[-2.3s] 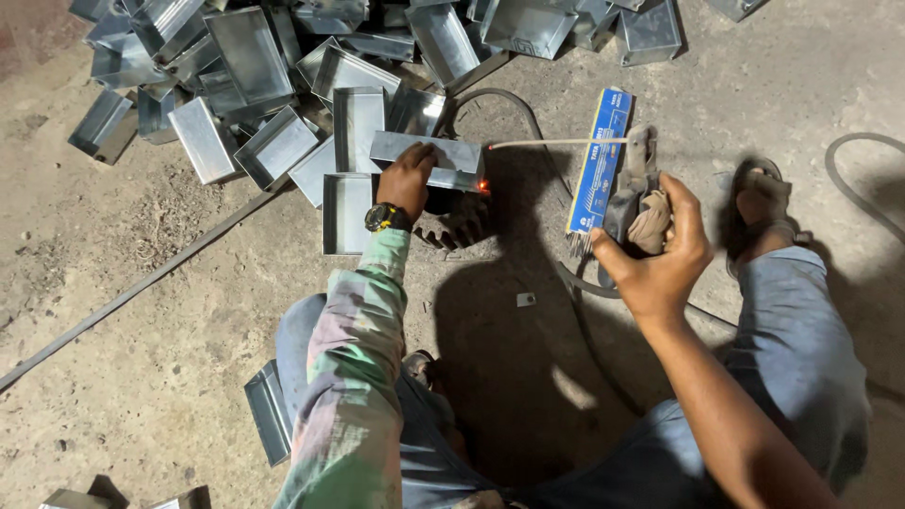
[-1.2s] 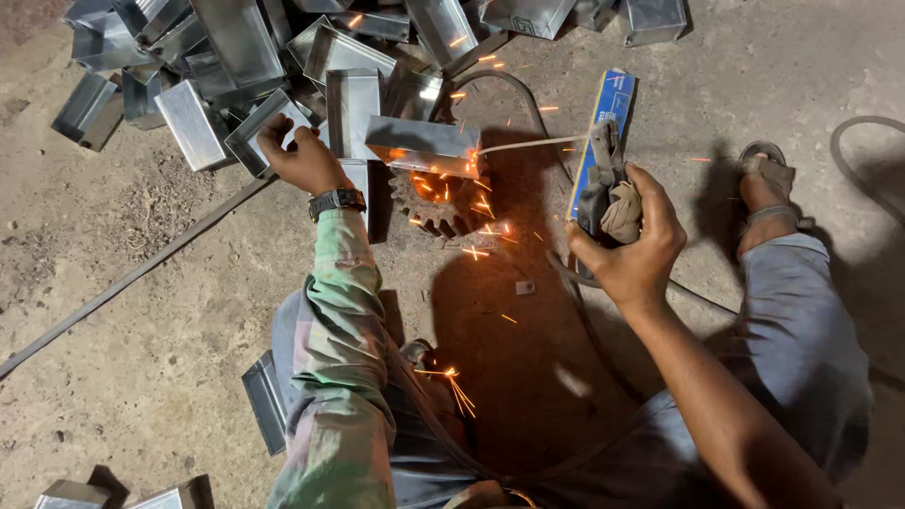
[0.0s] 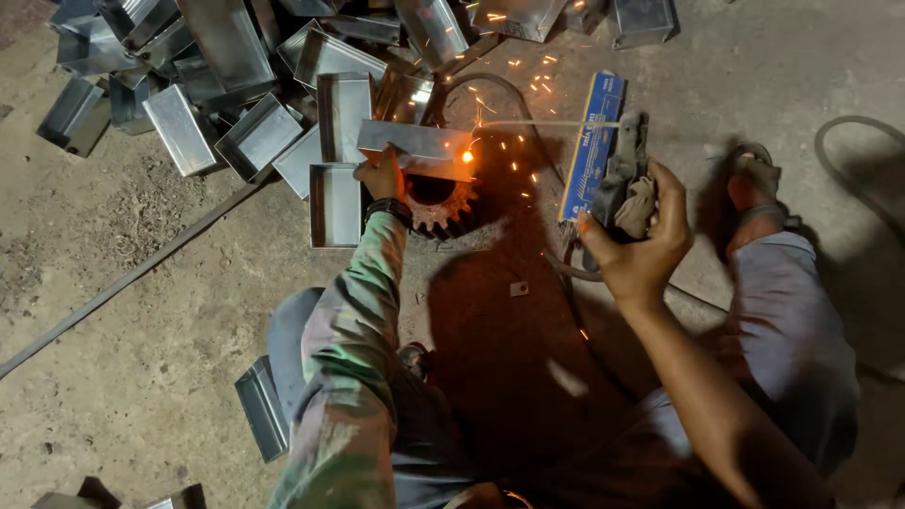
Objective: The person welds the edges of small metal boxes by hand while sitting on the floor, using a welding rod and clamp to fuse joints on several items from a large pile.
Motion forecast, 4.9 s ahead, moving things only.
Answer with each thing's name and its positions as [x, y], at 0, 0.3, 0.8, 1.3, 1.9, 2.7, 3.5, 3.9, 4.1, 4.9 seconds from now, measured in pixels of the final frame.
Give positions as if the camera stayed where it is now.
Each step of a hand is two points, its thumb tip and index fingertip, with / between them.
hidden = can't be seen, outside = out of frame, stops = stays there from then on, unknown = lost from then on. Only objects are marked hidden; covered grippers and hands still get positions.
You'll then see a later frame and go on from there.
electrode holder with welding rod: [622, 188] [628, 192] [612, 196] [604, 201] [599, 201] [595, 198] [707, 177] [732, 160] [742, 156] [692, 159]
small open metal box: [416, 150] [415, 154] [421, 173] [417, 179] [417, 179] [417, 179] [436, 166] [292, 122] stops
left hand: [385, 145]/[370, 157] [392, 136]/[387, 128] [437, 161]/[442, 157] [372, 101]/[370, 102] [316, 89]/[313, 90] [328, 91]/[324, 90] [423, 159]/[424, 155] [331, 214]/[286, 180] [351, 345]/[315, 333] [400, 320]/[398, 325]
right hand: [583, 214]/[645, 168] [586, 216]/[653, 168] [578, 225]/[636, 173] [573, 231]/[625, 177] [570, 230]/[619, 175] [566, 225]/[615, 170] [661, 202]/[731, 157] [686, 191]/[756, 143] [722, 171]/[746, 147] [680, 166]/[684, 161]

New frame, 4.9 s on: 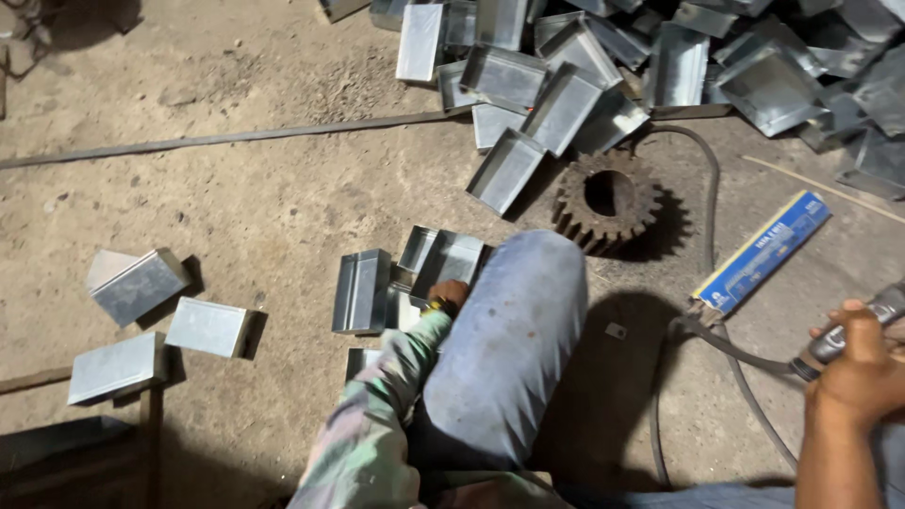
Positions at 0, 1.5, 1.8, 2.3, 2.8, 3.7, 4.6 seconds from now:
electrode holder with welding rod: [865, 325] [767, 308] [762, 301] [751, 300] [753, 298] [775, 298] [776, 304]
small open metal box: [448, 267] [605, 171] [605, 171] [605, 171] [605, 171] [583, 167] [592, 179]
left hand: [466, 289]/[461, 292] [457, 96]/[449, 89] [457, 90]/[450, 82] [463, 88]/[453, 80] [466, 93]/[460, 86] [542, 131]/[518, 129] [598, 166]/[599, 164]
right hand: [846, 323]/[854, 321] [716, 313]/[809, 293] [709, 309]/[800, 286] [704, 311]/[792, 285] [701, 309]/[789, 284] [713, 304]/[809, 289] [716, 306]/[815, 296]

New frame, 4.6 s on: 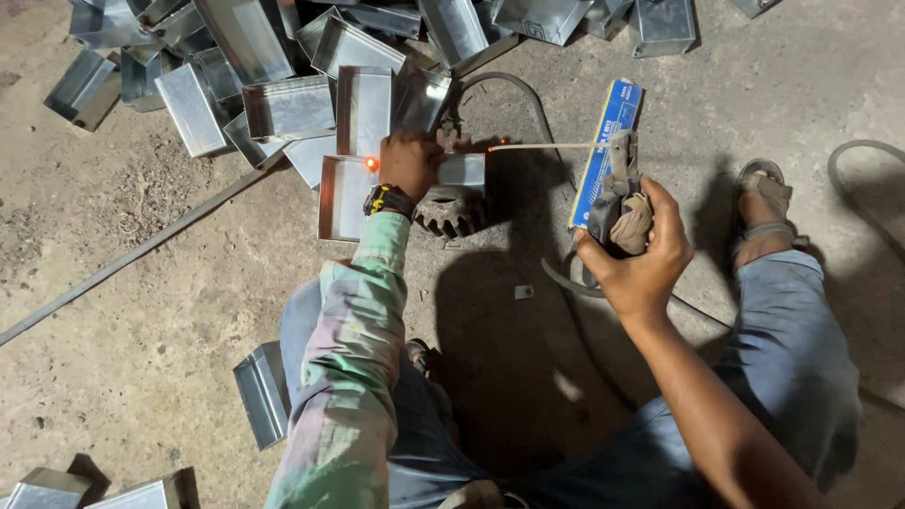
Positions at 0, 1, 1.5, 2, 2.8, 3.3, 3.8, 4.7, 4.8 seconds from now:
electrode holder with welding rod: [619, 202] [604, 205] [613, 202] [614, 201] [627, 197] [622, 206] [601, 210] stops
small open metal box: [431, 170] [428, 177] [428, 177] [430, 173] [438, 200] [429, 149] stops
left hand: [437, 151]/[438, 149] [335, 95]/[333, 93] [349, 99]/[347, 96] [437, 194]/[432, 146] [418, 180]/[419, 167] [426, 158]/[432, 149] [314, 97]/[309, 89] stops
right hand: [579, 229]/[642, 180] [576, 236]/[625, 182] [577, 233]/[633, 181] [575, 229]/[637, 179] [588, 226]/[649, 177] [585, 235]/[645, 184] [570, 241]/[623, 185] stops

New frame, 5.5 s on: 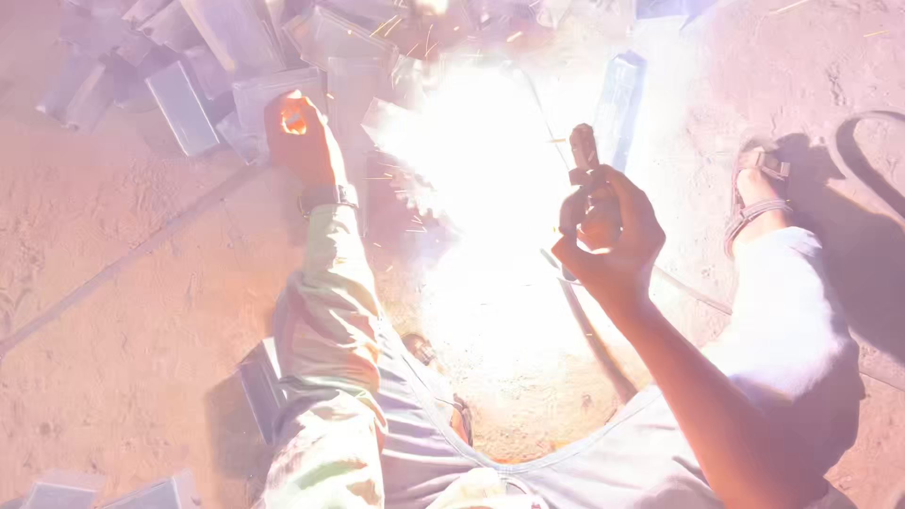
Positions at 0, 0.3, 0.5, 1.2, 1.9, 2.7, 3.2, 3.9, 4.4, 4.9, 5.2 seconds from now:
electrode holder with welding rod: [591, 195] [587, 194] [581, 195] [588, 192] [612, 182] [590, 191] [589, 190] [611, 176] [643, 184] [664, 176] [649, 167]
small open metal box: [417, 141] [417, 141] [417, 141] [416, 148] [415, 153] [420, 159] [420, 159] [420, 159] [439, 167] [256, 91] [256, 91]
left hand: [302, 100]/[298, 94] [301, 101]/[299, 98] [305, 101]/[300, 95] [355, 108]/[332, 99] [416, 133]/[421, 125] [335, 80]/[334, 74] [320, 82]/[317, 77] [347, 90]/[339, 80] [426, 173]/[434, 142] [279, 119]/[231, 66] [311, 306]/[288, 298]
right hand: [560, 226]/[607, 168] [559, 225]/[607, 167] [553, 228]/[600, 166] [554, 224]/[602, 165] [571, 216]/[633, 165] [558, 221]/[610, 167] [560, 221]/[609, 166] [574, 208]/[639, 158] [598, 204]/[667, 164] [621, 200]/[684, 156] [616, 193]/[670, 151]

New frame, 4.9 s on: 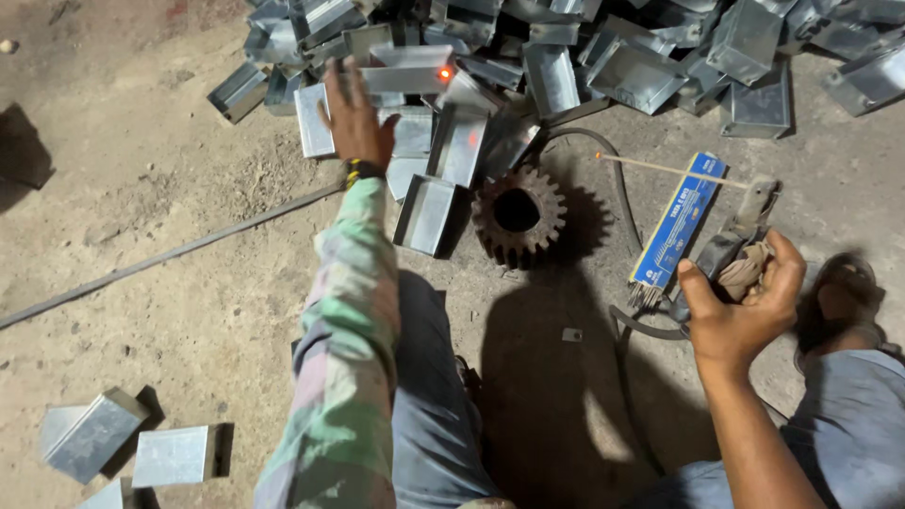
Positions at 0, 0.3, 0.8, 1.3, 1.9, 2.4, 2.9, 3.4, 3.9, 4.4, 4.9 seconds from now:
electrode holder with welding rod: [735, 252] [722, 241] [730, 246] [731, 251] [680, 252] [639, 261] [622, 256] [617, 256] [614, 257] [631, 253] [646, 251]
metal box with printed logo: hidden [381, 307] [381, 307] [370, 302] [451, 173] [480, 183] stops
left hand: [385, 122]/[362, 70] [362, 292]/[345, 279] [433, 334]/[421, 333] [397, 309]/[397, 308] [443, 148]/[439, 145] [405, 149]/[384, 160] [355, 151]/[345, 151] [356, 151]/[348, 150] [359, 152]/[354, 151] [420, 143]/[407, 151] [474, 160]/[471, 148]
right hand: [686, 265]/[761, 238] [682, 258]/[747, 230] [709, 261]/[727, 269] [703, 269]/[762, 245] [642, 266]/[711, 238] [601, 276]/[665, 238] [588, 276]/[646, 233] [584, 275]/[640, 232] [584, 281]/[633, 235] [592, 275]/[648, 235] [601, 267]/[669, 237]

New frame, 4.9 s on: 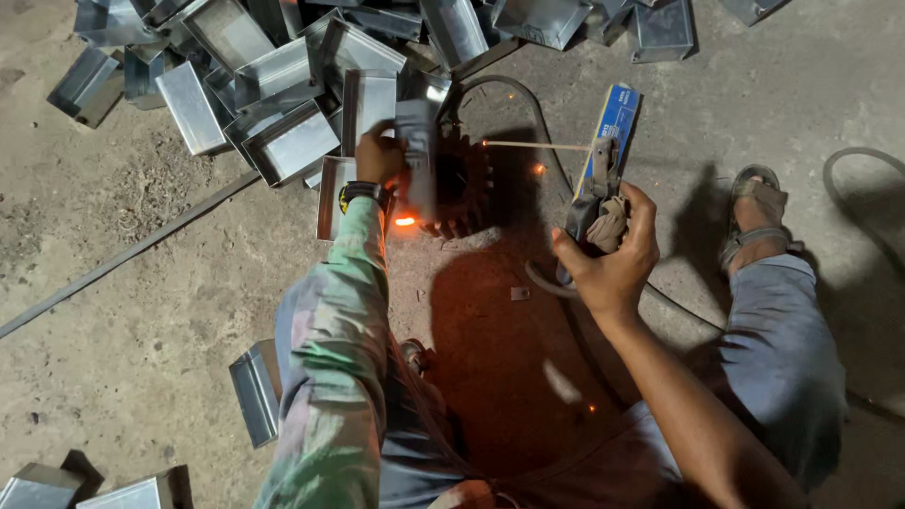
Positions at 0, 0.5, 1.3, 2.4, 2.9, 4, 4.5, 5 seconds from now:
electrode holder with welding rod: [598, 205] [591, 209] [585, 212] [610, 196] [606, 201] [582, 213] stops
metal box with printed logo: [416, 160] [433, 171] [428, 177] [431, 175] [431, 193] [427, 150] stops
left hand: [404, 142]/[398, 130] [433, 145]/[433, 140] [345, 96]/[344, 95] [433, 187]/[427, 138] [445, 226]/[449, 216] [353, 118]/[349, 92] [317, 123]/[301, 104] [334, 125]/[321, 110]
right hand: [557, 231]/[618, 187] [554, 233]/[613, 188] [553, 236]/[605, 188] [570, 222]/[636, 180] [569, 227]/[629, 184] [551, 240]/[601, 191] [552, 239]/[596, 187] [549, 239]/[594, 186]

